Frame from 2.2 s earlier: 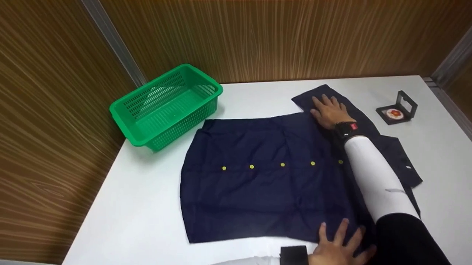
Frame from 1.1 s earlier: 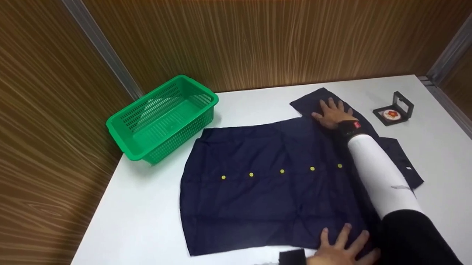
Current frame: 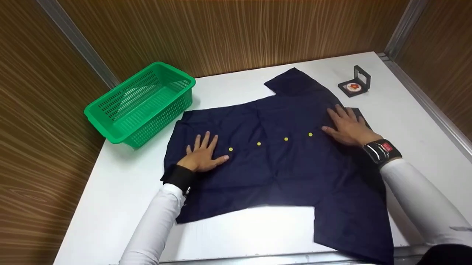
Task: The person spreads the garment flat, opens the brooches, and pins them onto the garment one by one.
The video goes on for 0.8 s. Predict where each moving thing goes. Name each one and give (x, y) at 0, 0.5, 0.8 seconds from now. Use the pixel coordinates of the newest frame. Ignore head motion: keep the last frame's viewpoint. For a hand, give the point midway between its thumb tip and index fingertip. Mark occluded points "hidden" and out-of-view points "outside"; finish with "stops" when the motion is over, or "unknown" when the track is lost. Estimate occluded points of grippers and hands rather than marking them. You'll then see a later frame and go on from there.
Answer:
right hand: (327, 116) (304, 135) (300, 140)

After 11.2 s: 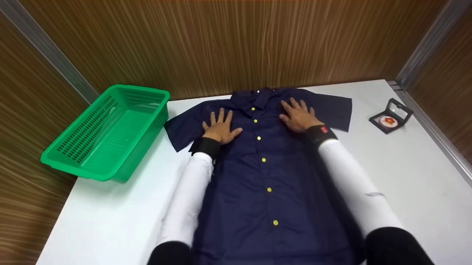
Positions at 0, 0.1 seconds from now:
left hand: (242, 119) (252, 128)

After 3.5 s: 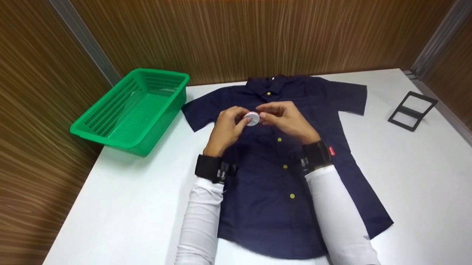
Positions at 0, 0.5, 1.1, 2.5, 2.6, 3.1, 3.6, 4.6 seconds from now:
round white and red brooch: (252, 119) (252, 131) (252, 123) (251, 124) (251, 124) (250, 124) (250, 124) (256, 117)
right hand: (263, 111) (258, 117) (258, 121) (257, 124) (257, 124) (258, 123) (257, 122) (263, 109)

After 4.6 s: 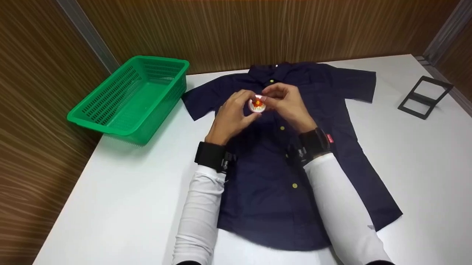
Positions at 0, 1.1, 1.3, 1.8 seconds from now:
round white and red brooch: (257, 104) (246, 108) stops
left hand: (262, 106) (250, 109) stops
right hand: (265, 95) (264, 95) (258, 86) (255, 90)

